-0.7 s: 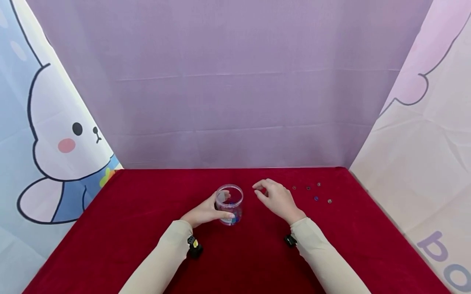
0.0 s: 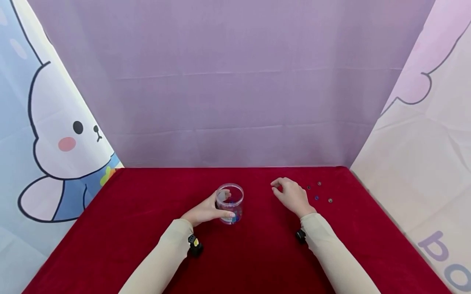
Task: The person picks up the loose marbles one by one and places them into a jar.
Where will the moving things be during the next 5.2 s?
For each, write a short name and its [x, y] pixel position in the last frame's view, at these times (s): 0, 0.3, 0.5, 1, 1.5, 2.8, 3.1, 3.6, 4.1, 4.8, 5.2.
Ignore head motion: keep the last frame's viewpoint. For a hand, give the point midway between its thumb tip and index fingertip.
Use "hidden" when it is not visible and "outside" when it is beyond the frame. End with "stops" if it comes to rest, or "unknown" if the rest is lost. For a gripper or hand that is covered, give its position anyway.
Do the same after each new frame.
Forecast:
greenish glass marble: [284, 193] [284, 193] [284, 193] [284, 193] [283, 193] [285, 194] [283, 192] [281, 189] [276, 185] [267, 181] [259, 182]
right hand: [271, 188] [276, 188] [280, 189] [282, 193] [281, 196] [284, 194] [282, 193] [280, 190] [274, 187] [265, 183] [257, 184]

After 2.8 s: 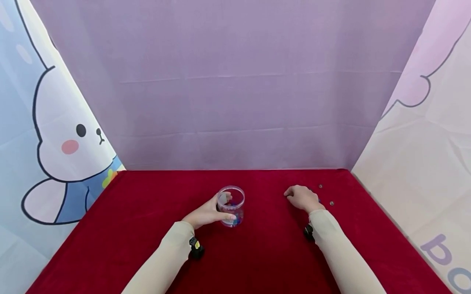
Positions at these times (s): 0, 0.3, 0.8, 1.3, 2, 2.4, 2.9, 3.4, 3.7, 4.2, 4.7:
greenish glass marble: [286, 196] [284, 194] [282, 191] [276, 188] [268, 184] [260, 184] [245, 191] [237, 194] [234, 195] hidden hidden
right hand: [285, 197] [283, 195] [281, 192] [275, 190] [266, 185] [258, 186] [243, 193] [235, 196] [233, 197] [234, 195] [242, 194]

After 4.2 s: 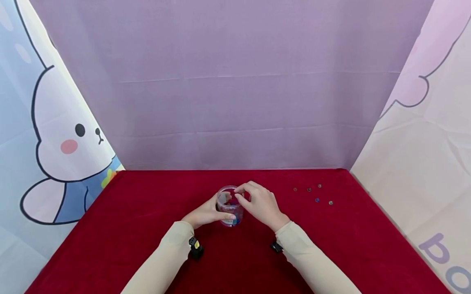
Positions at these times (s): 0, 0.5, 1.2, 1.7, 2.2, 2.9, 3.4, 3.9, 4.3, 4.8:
right hand: [234, 195] [241, 194] [262, 193] [277, 193] [289, 194] [311, 193] [324, 193] [329, 195] [330, 200] [330, 204]

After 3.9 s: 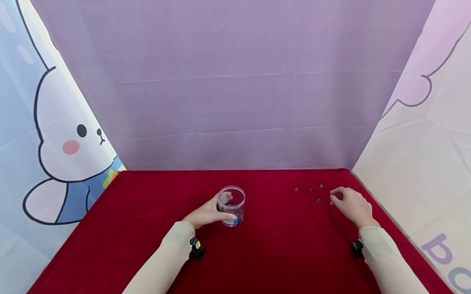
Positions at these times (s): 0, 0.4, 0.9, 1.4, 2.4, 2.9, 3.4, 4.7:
pale green glass marble: [332, 203] [332, 203] [332, 203] [331, 202] [330, 200] [328, 196] [322, 192] [287, 187]
right hand: [330, 196] [331, 200] [331, 204] [329, 204] [329, 201] [326, 199] [320, 195] [285, 189]

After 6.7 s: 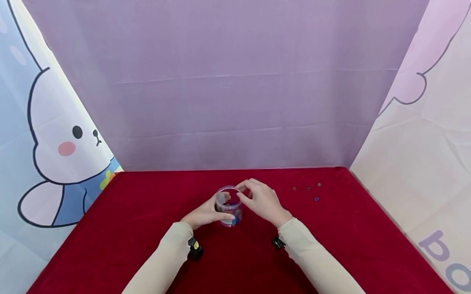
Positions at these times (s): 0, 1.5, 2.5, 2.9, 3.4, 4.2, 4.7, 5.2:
right hand: [236, 193] [270, 192] [299, 189] [308, 188] [314, 190] [315, 200] stops

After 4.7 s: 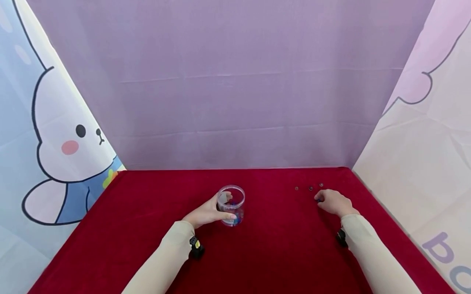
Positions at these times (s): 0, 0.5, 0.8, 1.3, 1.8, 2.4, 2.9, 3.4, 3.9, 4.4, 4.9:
blue glass marble: [318, 200] [318, 200] [316, 199] [313, 196] [309, 193] [301, 190] [296, 187] [286, 187] [272, 186] [260, 187] [250, 188]
right hand: [317, 203] [317, 203] [315, 201] [311, 198] [307, 195] [300, 192] [294, 190] [283, 190] [269, 188] [257, 189] [246, 189]

